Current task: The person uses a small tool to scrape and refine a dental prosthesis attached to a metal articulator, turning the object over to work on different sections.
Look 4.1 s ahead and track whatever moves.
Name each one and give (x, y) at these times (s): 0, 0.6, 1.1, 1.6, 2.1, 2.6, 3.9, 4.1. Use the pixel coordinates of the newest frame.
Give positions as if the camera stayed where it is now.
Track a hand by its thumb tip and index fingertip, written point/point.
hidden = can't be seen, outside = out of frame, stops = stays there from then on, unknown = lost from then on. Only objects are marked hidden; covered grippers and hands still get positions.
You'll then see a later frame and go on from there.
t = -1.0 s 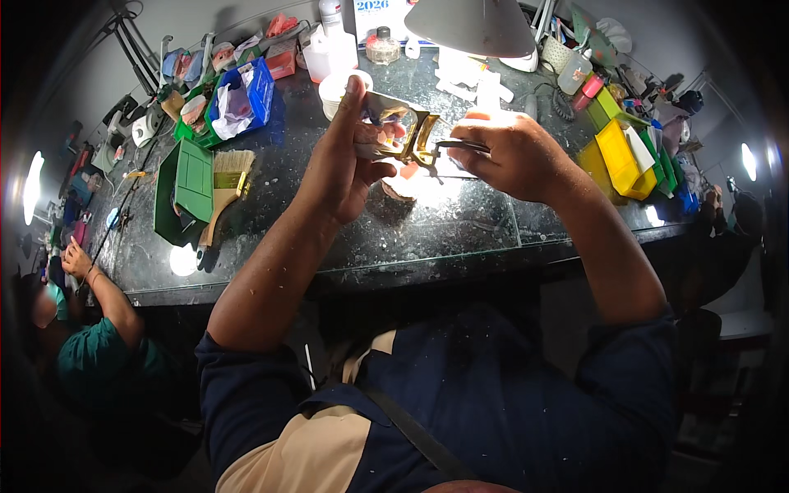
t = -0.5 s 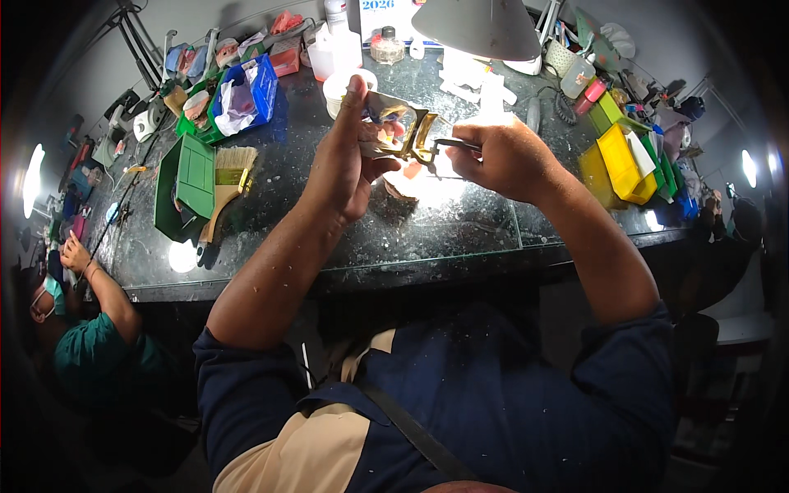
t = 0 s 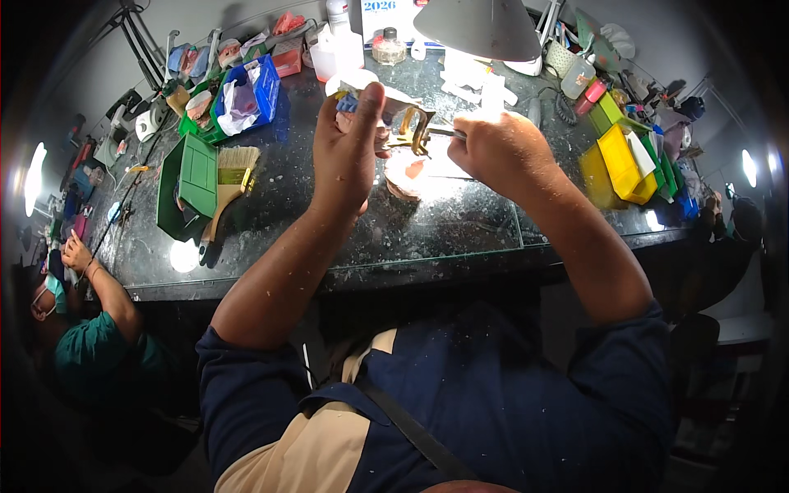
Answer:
metal articulator with dental casts: (391, 118) (390, 119) (398, 126) (396, 121) (410, 119) (434, 138) (441, 119) (449, 113)
small metal pliers: (454, 133) (453, 133) (463, 143) (453, 141) (489, 200) stops
left hand: (373, 85)/(374, 94) (361, 78)/(370, 93) (360, 78)/(380, 103) (397, 94)/(382, 92) (439, 146)/(376, 74) (420, 167)/(425, 85) (425, 149)/(402, 96) (423, 146)/(412, 102)
right hand: (459, 140)/(468, 139) (458, 138)/(454, 125) (457, 148)/(463, 140) (460, 146)/(471, 140) (489, 207)/(497, 187) (464, 153)/(470, 91) (451, 147)/(467, 89) (453, 138)/(476, 82)

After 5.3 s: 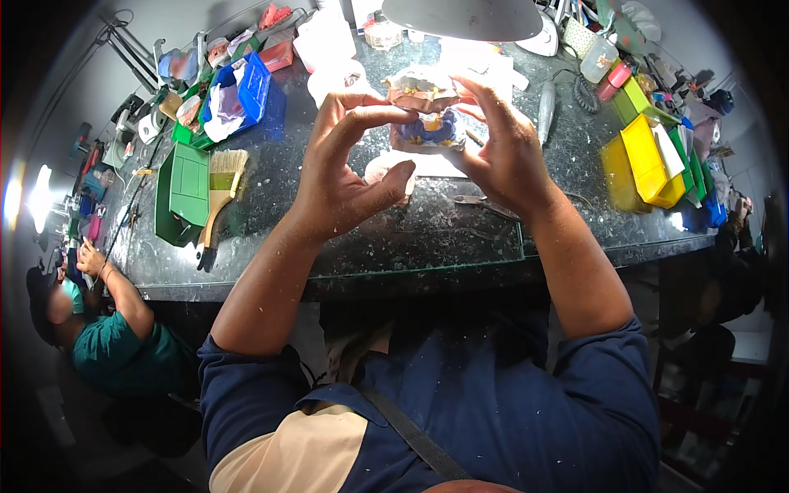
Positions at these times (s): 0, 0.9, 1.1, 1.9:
left hand: (410, 167)/(412, 112) (428, 162)/(386, 91) stops

